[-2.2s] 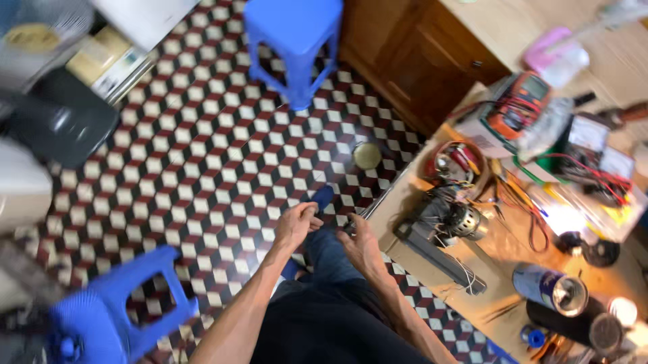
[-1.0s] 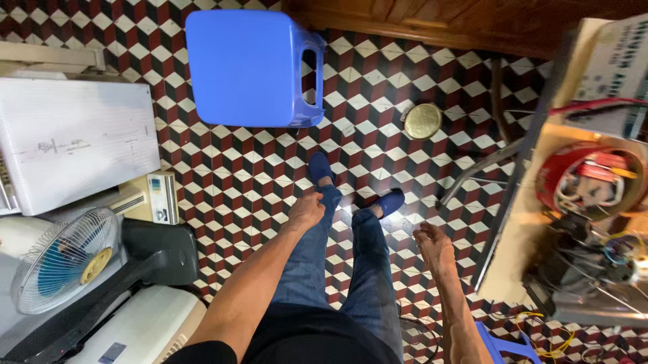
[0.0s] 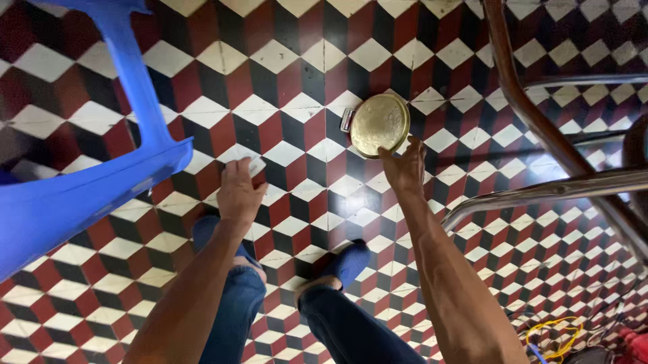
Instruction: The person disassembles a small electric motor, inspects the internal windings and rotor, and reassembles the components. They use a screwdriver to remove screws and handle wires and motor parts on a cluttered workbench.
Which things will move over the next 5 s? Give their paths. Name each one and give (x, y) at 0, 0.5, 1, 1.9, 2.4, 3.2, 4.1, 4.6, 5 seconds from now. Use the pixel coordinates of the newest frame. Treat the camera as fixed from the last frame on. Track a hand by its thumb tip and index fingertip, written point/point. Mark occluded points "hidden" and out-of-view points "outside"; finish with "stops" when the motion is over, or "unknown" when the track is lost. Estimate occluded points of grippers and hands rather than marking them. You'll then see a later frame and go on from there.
round gold tin lid: (380, 124) (348, 151) (344, 232) (377, 284) hidden hidden hidden hidden hidden
small white digital clock: (347, 119) (347, 119) (347, 119) (273, 191) hidden hidden hidden hidden hidden
small white battery cover: (255, 166) (264, 183) hidden hidden hidden hidden hidden hidden hidden
left hand: (267, 187)/(249, 161) (265, 186)/(255, 186) (314, 163)/(302, 160) (276, 186)/(255, 163) unknown
right hand: (379, 152)/(412, 138) (375, 159)/(376, 161) (368, 255)/(370, 247) (401, 320)/(402, 298) unknown

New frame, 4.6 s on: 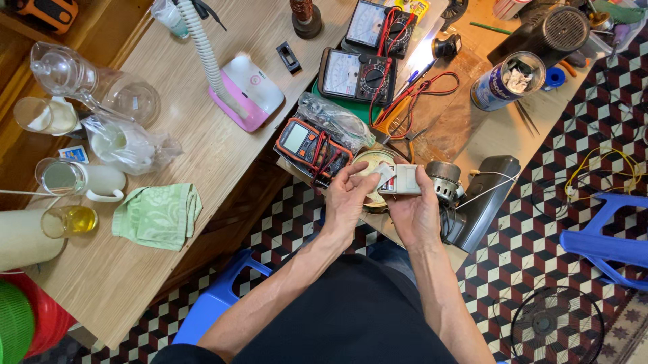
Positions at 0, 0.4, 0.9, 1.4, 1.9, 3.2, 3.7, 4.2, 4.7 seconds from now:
small white digital clock: (401, 179) (402, 182) (398, 185) (403, 194) (405, 207) (409, 210) (232, 166) (202, 143) (202, 143)
left hand: (377, 178)/(370, 168) (381, 180)/(374, 182) (383, 183)/(372, 186) (383, 196)/(384, 185) (393, 221)/(392, 206) (402, 221)/(400, 205) (236, 171)/(224, 171) (247, 167)/(240, 159) (477, 184)/(530, 192)
right hand: (423, 168)/(399, 160) (422, 171)/(402, 160) (417, 176)/(398, 164) (428, 187)/(401, 172) (421, 178)/(407, 172) (419, 183)/(415, 168) (408, 169)/(418, 157) (452, 215)/(456, 204) outside/(585, 223)

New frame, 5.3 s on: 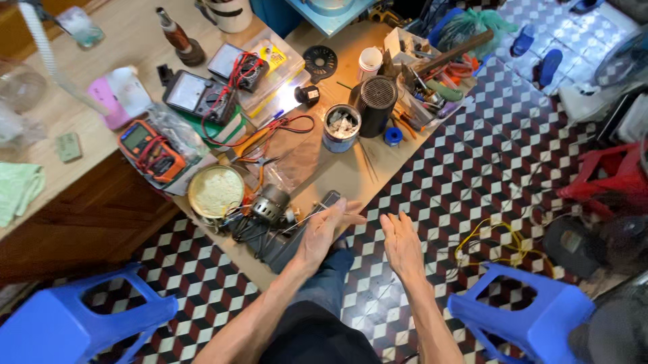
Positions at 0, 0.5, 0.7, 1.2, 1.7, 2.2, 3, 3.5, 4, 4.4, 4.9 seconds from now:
open blue can with scraps: (341, 127) (349, 125) (321, 139) (283, 147) (285, 148) (283, 152) stops
dark cylinder with vented top: (375, 102) (375, 102) (375, 102) (357, 97) (363, 93) (360, 87) (374, 84) (374, 84) (381, 81) (368, 75) (349, 69)
metal tweezers: (367, 162) (367, 162) (367, 162) (367, 162) (367, 162) (367, 162) (367, 162) (367, 162) (391, 148) (393, 128) (373, 115)
left hand: (344, 205)/(359, 202) (362, 140)/(342, 103) (335, 150)/(310, 122) (305, 149)/(261, 140) (303, 153)/(264, 143) (321, 146)/(303, 147) (286, 247)/(295, 261) (283, 265)/(285, 286) (394, 116)/(362, 81) (383, 98)/(355, 60) (360, 75)/(334, 52)
right hand: (388, 221)/(391, 216) (399, 173)/(412, 159) (392, 133)/(400, 111) (364, 114)/(353, 74) (365, 108)/(361, 67) (358, 100)/(354, 59) (373, 139)/(360, 126) (374, 165)/(382, 164) (395, 162)/(399, 162) (402, 147)/(407, 147) (376, 132)/(380, 133)

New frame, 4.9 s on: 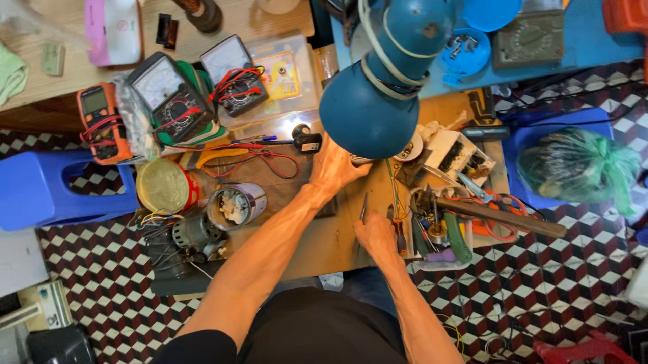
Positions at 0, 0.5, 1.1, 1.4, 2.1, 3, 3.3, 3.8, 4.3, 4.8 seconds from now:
dark cylinder with vented top: (356, 158) (353, 129) stops
metal tweezers: (364, 207) (360, 186) stops
blue desk lamp: (373, 103) (373, 103) (357, 65) (369, 79) stops
crumpled white tissue: hidden hidden hidden hidden hidden (463, 119) (463, 119) (437, 145) (410, 174) (315, 185)
left hand: (371, 167)/(356, 123) (318, 190)/(315, 171) (211, 151)/(260, 139) (178, 169)/(250, 145) (246, 191)/(260, 194) (297, 206)/(295, 190) (317, 214)/(316, 204) (313, 217)/(316, 212) (368, 191)/(372, 178) (303, 166)/(323, 170)
right hand: (359, 222)/(368, 220) (375, 181)/(384, 175) (238, 184)/(242, 107) (304, 145)/(295, 146) (317, 230)/(319, 236) (478, 144)/(480, 134) (492, 130)/(495, 121) (413, 119)/(413, 112) (420, 153)/(415, 153) (316, 183)/(315, 177)

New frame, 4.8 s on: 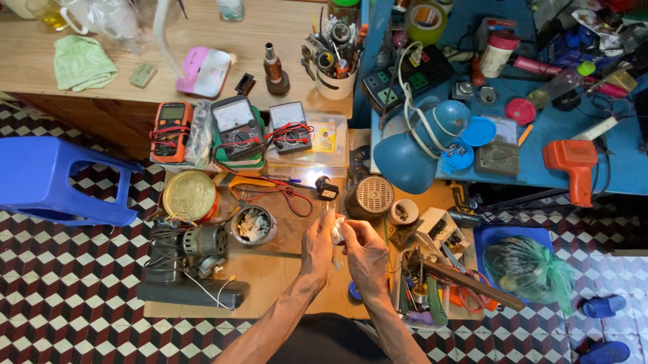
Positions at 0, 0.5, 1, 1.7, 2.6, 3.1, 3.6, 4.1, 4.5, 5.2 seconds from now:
crumpled white tissue: (337, 231) hidden hidden (367, 229) hidden hidden hidden hidden hidden hidden
small black rectangular holder: (245, 84) (245, 84) (245, 84) (245, 84) (253, 89) (257, 92) (248, 81) (230, 120) (311, 235) (296, 236)
copper coil on metal tube: (274, 71) (274, 71) (274, 71) (274, 71) (280, 79) (271, 73) (274, 71) (284, 114) (341, 255) (314, 248)
left hand: (328, 215)/(340, 224) (319, 213)/(338, 201) (324, 207)/(335, 195) (328, 217)/(324, 187) (259, 104)/(244, 84) (265, 106)/(253, 93) (253, 93)/(247, 87) (241, 132)/(236, 122) (315, 249)/(311, 236) (300, 247)/(292, 236)
right hand: (343, 227)/(340, 223) (333, 194)/(335, 180) (342, 194)/(342, 184) (362, 230)/(372, 223) (273, 95)/(293, 70) (272, 64)/(281, 57) (276, 55)/(279, 55) (291, 103)/(297, 101) (350, 249)/(354, 241) (313, 256)/(316, 239)

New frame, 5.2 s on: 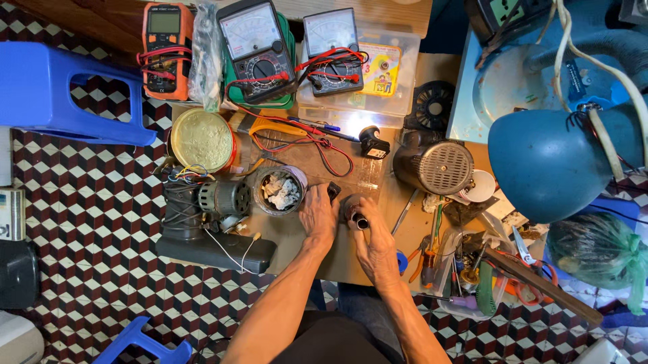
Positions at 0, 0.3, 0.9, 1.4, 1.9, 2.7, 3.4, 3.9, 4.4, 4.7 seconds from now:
black headlamp with gold rim: (374, 143) (373, 143) (388, 167) (399, 176) (414, 194) (584, 173) hidden hidden hidden hidden
left hand: (336, 201)/(327, 187) (337, 200)/(321, 173) (295, 232)/(285, 226) (248, 192)/(248, 185) (261, 171)/(261, 164) (261, 192)/(259, 184) (252, 175)/(248, 167) (258, 136)/(254, 133) (267, 141)/(258, 135) (269, 148)/(264, 144)
right hand: (355, 226)/(360, 207) (369, 166)/(385, 144) (382, 163)/(383, 158) (399, 180)/(390, 171) (430, 200)/(409, 188) (588, 172)/(619, 162) unknown

